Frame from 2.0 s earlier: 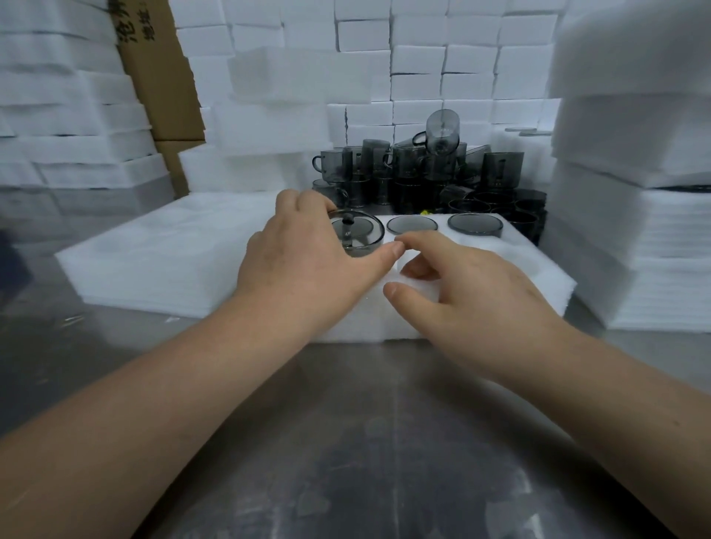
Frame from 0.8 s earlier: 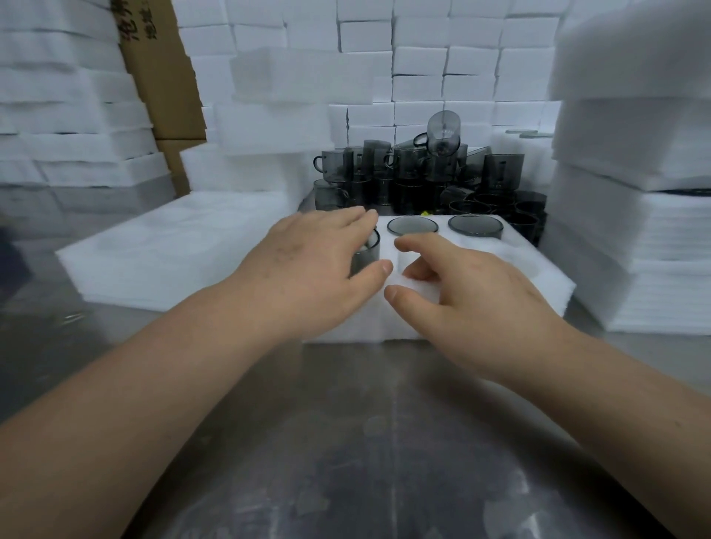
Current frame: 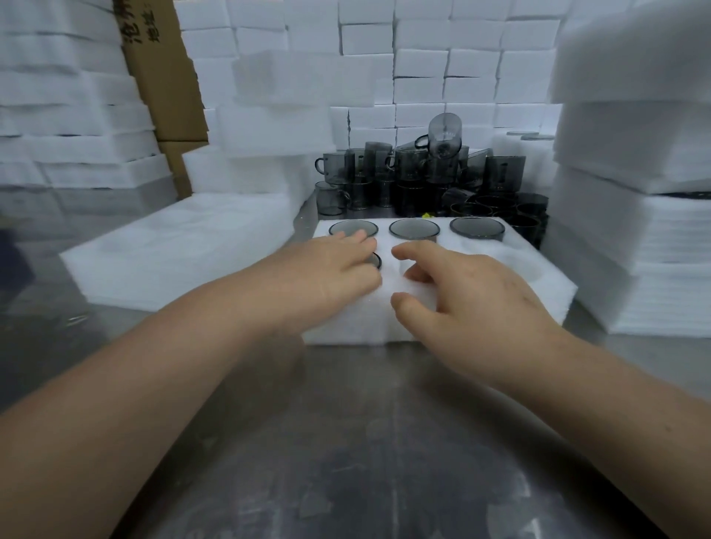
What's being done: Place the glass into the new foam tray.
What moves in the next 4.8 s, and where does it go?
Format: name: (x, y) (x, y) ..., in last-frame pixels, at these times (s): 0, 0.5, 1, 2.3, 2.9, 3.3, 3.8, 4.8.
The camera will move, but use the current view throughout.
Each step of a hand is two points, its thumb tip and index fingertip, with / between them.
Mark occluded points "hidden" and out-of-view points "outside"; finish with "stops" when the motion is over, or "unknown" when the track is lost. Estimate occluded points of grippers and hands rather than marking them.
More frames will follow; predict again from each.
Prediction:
smoky glass mug: (372, 262) (357, 266) stops
smoky glass mug: (331, 199) (331, 199) (343, 205) (439, 197) (430, 204) (422, 197) (415, 212) (428, 229)
left hand: (384, 273)/(372, 271) (362, 176)/(368, 185) (345, 200)/(333, 205) (407, 208)/(412, 189) (360, 193)/(381, 168) (364, 192)/(384, 207) (356, 182)/(371, 133) (385, 255)/(388, 217)
right hand: (387, 291)/(372, 235) (375, 295)/(364, 245) (384, 318)/(392, 305) (491, 195)/(500, 111) (392, 273)/(431, 139) (417, 240)/(425, 152) (447, 211)/(425, 190) (395, 237)/(410, 204)

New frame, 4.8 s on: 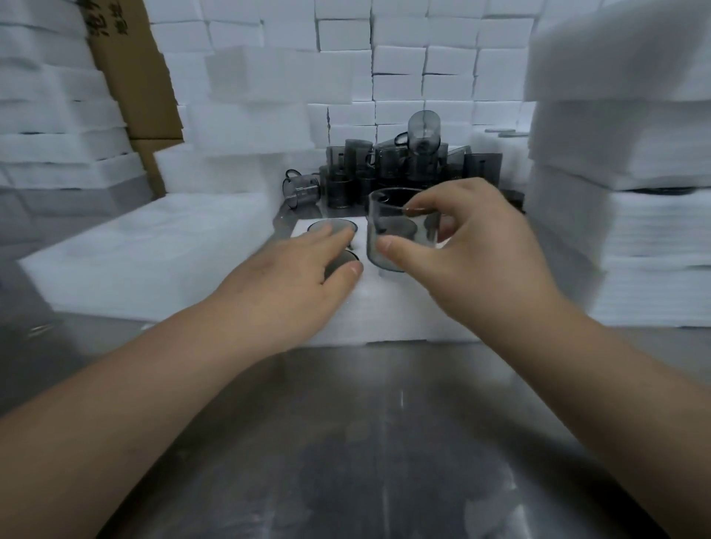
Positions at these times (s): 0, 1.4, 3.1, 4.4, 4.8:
smoky glass mug: (402, 229) (388, 257) (405, 263) stops
smoky glass mug: hidden hidden (452, 152) (422, 242) (421, 218)
left hand: (363, 255)/(366, 216) (388, 289)/(397, 209) (436, 119)/(434, 144) (343, 182)/(445, 274) (385, 193)/(424, 219)
right hand: (372, 236)/(386, 203) (393, 239)/(375, 250) (375, 262)/(365, 257) (448, 198)/(417, 235) (470, 186)/(435, 135)

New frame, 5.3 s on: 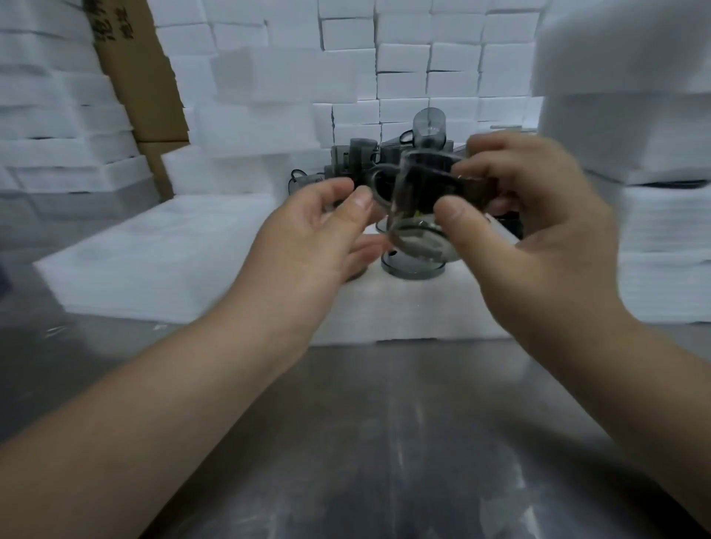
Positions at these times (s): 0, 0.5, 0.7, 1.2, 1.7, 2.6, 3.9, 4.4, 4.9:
smoky glass mug: (431, 207) (492, 217) (484, 229) (485, 237) (482, 253) hidden (481, 261) stops
left hand: (367, 191)/(377, 183) (419, 305)/(414, 228) stops
right hand: (442, 191)/(452, 160) (484, 215)/(504, 227) (478, 222)/(500, 236) (484, 230)/(510, 242) (465, 220)/(456, 165) (427, 266)/(434, 225) unknown

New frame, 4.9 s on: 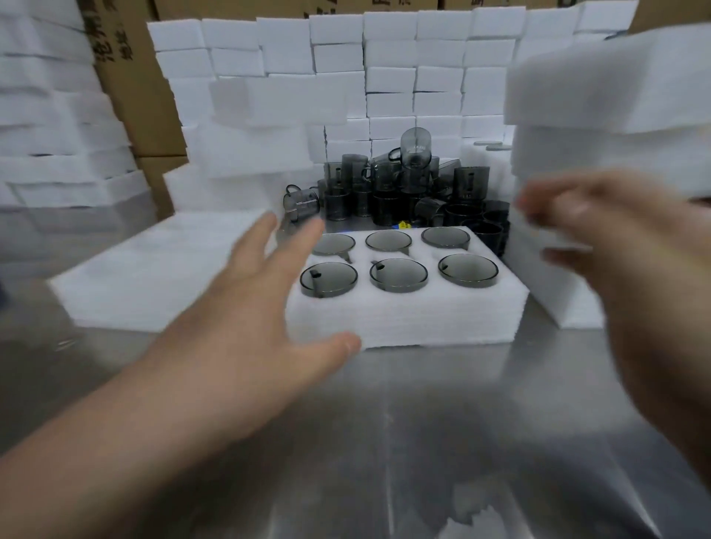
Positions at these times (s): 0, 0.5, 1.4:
smoky glass mug: (329, 279) (344, 277) (362, 278)
smoky glass mug: (398, 275) (409, 274) (432, 277)
smoky glass mug: (468, 269) (471, 268) (491, 278)
white six-hole foam tray: (400, 296) (409, 295) (432, 298)

